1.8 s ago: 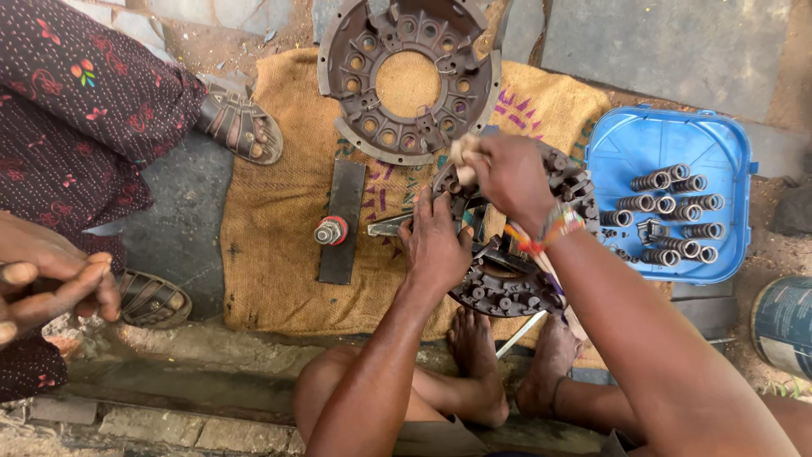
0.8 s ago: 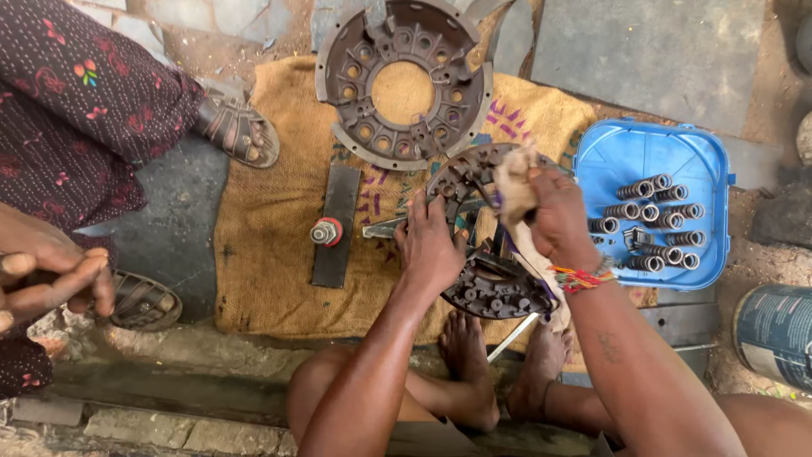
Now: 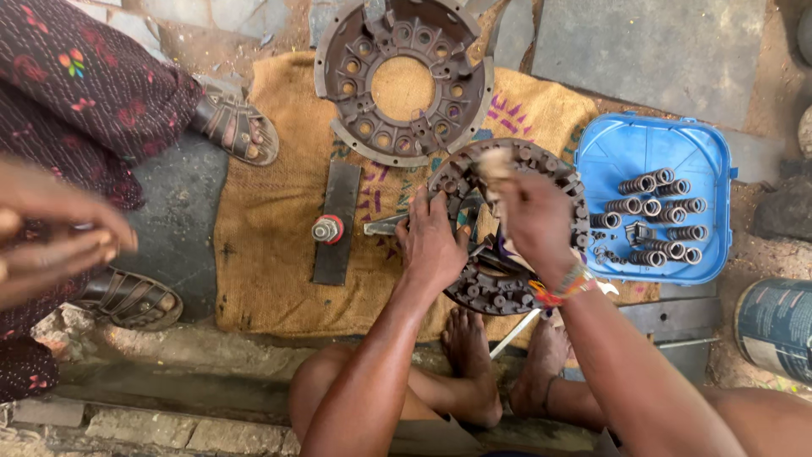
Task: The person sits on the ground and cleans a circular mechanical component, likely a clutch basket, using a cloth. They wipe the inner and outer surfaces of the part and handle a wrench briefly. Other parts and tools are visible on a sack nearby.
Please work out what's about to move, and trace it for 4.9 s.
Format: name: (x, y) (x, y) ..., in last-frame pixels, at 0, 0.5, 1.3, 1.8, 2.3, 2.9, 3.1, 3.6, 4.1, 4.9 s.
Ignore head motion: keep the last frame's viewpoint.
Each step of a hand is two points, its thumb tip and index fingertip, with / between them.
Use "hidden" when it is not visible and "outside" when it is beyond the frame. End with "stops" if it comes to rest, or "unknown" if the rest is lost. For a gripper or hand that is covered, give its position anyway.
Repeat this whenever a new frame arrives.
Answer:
beige and purple cloth rag: (497, 178) (485, 194) (549, 248) (515, 246) (516, 232) (489, 174) (485, 171) (480, 204) (496, 231) (559, 254)
left hand: (464, 233)/(435, 192) (466, 236)/(437, 192) (472, 237)/(440, 191) (476, 239)/(439, 191) stops
right hand: (504, 187)/(505, 181) (482, 175)/(491, 180) (486, 173)/(490, 191) (485, 187)/(489, 184) (529, 177)/(522, 185) (478, 183)/(497, 179) (478, 183)/(492, 178) (483, 178)/(485, 184) (476, 181)/(489, 190) (568, 203)/(555, 186)

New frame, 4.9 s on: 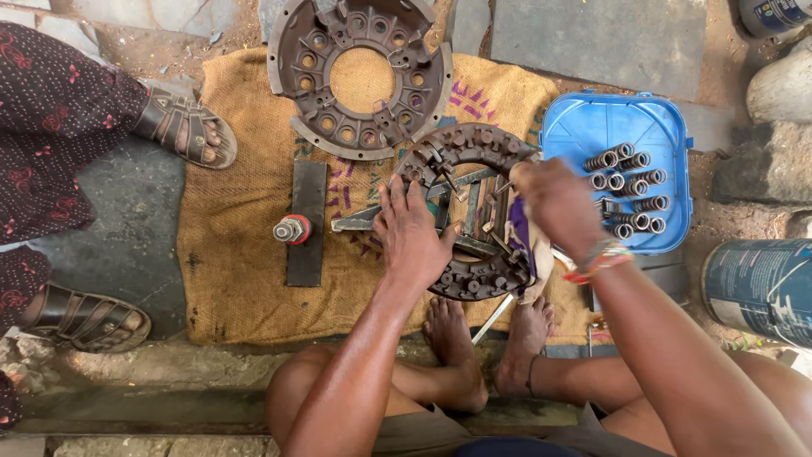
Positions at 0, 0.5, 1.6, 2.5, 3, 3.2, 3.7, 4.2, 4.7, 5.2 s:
beige and purple cloth rag: (530, 235) (471, 201) (422, 138) (475, 188) (466, 209) (484, 212) (454, 176) (436, 150) (468, 193) (456, 176)
dark metal clutch release lever: (445, 174) (445, 174) (421, 120) stops
left hand: (453, 231)/(409, 183) (447, 224)/(413, 183) (444, 216)/(413, 178) (447, 222)/(417, 180) (445, 222)/(417, 177) (447, 223)/(416, 177) (445, 222)/(417, 177) (443, 222)/(414, 177) stops
right hand: (534, 184)/(521, 169) (477, 199)/(478, 189) (423, 150)/(422, 138) (460, 140)/(463, 131) (451, 163)/(445, 144) (463, 145)/(458, 126) (443, 147)/(448, 147) (435, 161)/(431, 144) (437, 143)/(441, 125) (454, 156)/(457, 148)

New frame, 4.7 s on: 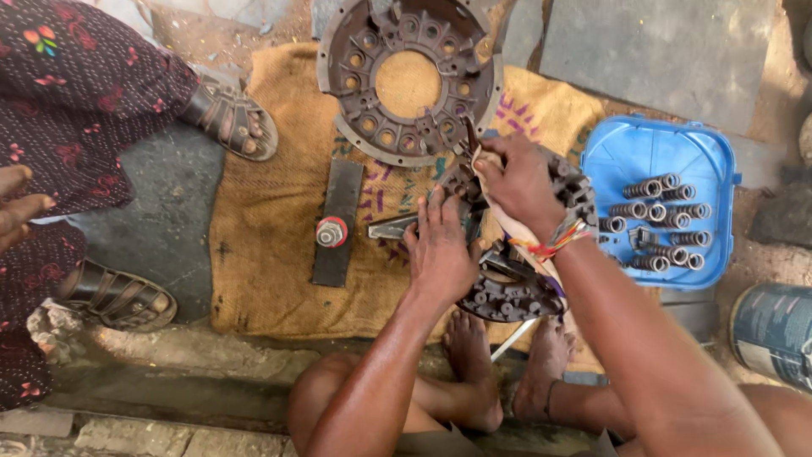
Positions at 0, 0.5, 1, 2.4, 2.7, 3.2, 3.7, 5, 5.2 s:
beige and purple cloth rag: (505, 216) (495, 198) (486, 174) (479, 213) (560, 269) (706, 265) (724, 250) (570, 229) (546, 225)
dark metal clutch release lever: hidden hidden hidden hidden hidden (558, 223) (565, 229) (598, 175) (595, 173)
left hand: (477, 242)/(448, 193) (471, 244)/(449, 193) (471, 242)/(450, 197) (459, 237)/(449, 197) (475, 238)/(464, 208) (511, 283)/(507, 233) (540, 250)/(534, 220) (558, 200)/(559, 188) (528, 202)/(540, 190)
right hand: (479, 162)/(484, 144) (495, 177)/(499, 169) (487, 188)/(488, 176) (477, 226)/(472, 216) (603, 246)/(597, 241) outside/(809, 228) (798, 215)/(790, 216) (590, 165)/(584, 155) (592, 164)/(583, 155)

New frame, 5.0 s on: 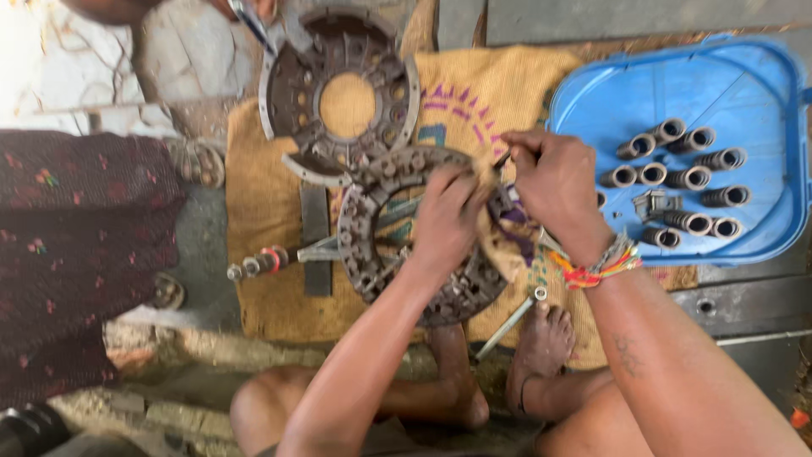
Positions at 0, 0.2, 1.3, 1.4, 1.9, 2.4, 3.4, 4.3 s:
beige and purple cloth rag: (500, 222) (494, 218) (492, 235) stops
dark metal clutch release lever: (502, 161) (499, 159) (487, 168) (486, 168) (490, 170) (499, 159) stops
left hand: (481, 194)/(473, 183) (467, 199)/(476, 184) (463, 211)/(455, 187) (464, 211)/(458, 188) (470, 202)/(465, 187) (471, 207)/(462, 184) (462, 197)/(455, 189) (466, 203)/(470, 195)
right hand: (515, 146)/(509, 136) (518, 144)/(508, 136) (495, 150)/(501, 132) (495, 154)/(501, 134) (495, 157)/(504, 135) (485, 160)/(501, 130) (490, 174)/(501, 137) (491, 169)/(500, 132)

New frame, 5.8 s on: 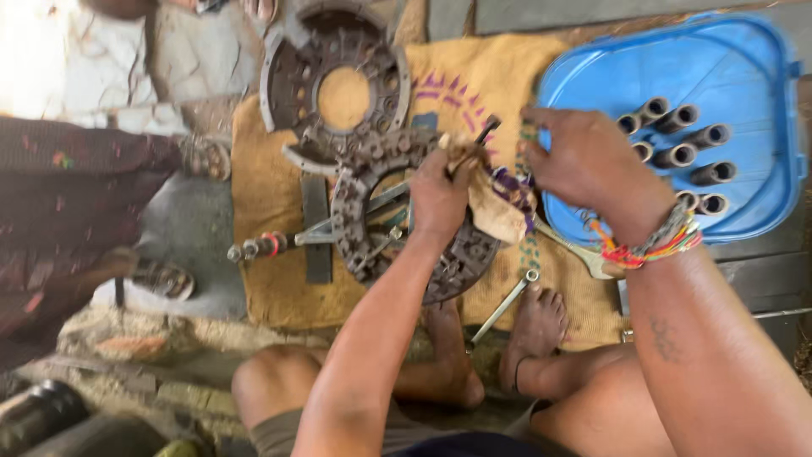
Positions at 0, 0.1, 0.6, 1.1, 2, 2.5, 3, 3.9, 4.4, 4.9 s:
beige and purple cloth rag: (492, 197) (492, 195) (501, 195) (496, 192) (482, 196) (544, 156) (462, 149) (514, 181) (491, 181) (536, 176)
dark metal clutch release lever: (483, 133) (483, 132) (486, 133) (481, 130) (488, 137) (470, 169) (458, 183) (475, 181) (488, 175) (489, 180)
left hand: (465, 164)/(452, 163) (463, 162)/(451, 167) (470, 156)/(467, 153) (453, 162)/(452, 165) (467, 195)/(469, 187) (469, 171)/(463, 161) (466, 190)/(457, 170) (479, 182)/(484, 173) (482, 188)/(487, 175) (476, 189)/(481, 176)
right hand: (522, 143)/(527, 114) (524, 148)/(529, 113) (529, 164)/(538, 126) (532, 161)/(540, 124) (488, 220)/(488, 183) (544, 136)/(572, 119) (491, 172)/(476, 149) (502, 155)/(534, 165) (480, 174)/(489, 164) (537, 136)/(545, 145)

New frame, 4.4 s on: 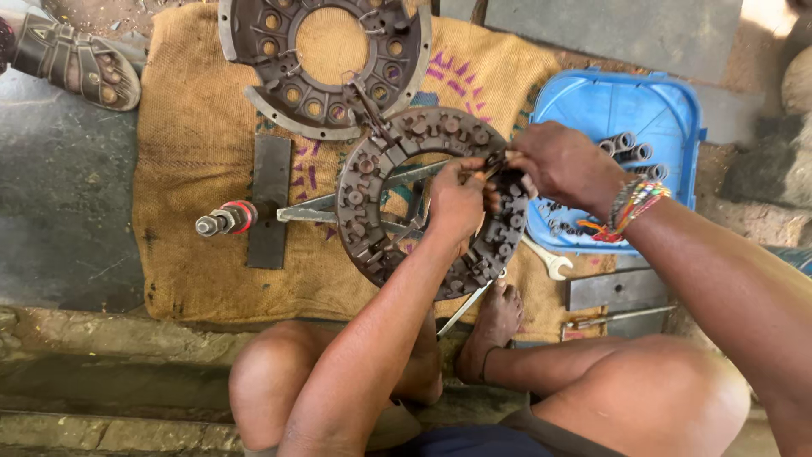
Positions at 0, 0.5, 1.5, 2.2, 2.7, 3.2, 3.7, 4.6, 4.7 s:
beige and purple cloth rag: (520, 175) (538, 177) (540, 224) (575, 296) (509, 267) (494, 271) (512, 287) (505, 271) (501, 262)
dark metal clutch release lever: (485, 168) (491, 173) (573, 139) stops
dark metal clutch release lever: (483, 258) (483, 258) (483, 258) (483, 258) (518, 292) (507, 297) (510, 285) (505, 274) (504, 269)
left hand: (482, 180)/(483, 168) (479, 180)/(482, 167) (477, 187)/(474, 174) (504, 264)/(511, 248) (524, 303)/(528, 299) (519, 297)/(522, 286) (517, 296)/(521, 284) (511, 280)/(515, 274) (512, 284)/(515, 281)
right hand: (513, 167)/(518, 159) (553, 140)/(548, 150) (543, 210)/(543, 197) (599, 284)/(596, 274) (501, 269)/(499, 258) (492, 271)/(495, 264) (513, 291)/(516, 283) (501, 279)/(502, 271) (497, 255)/(503, 250)

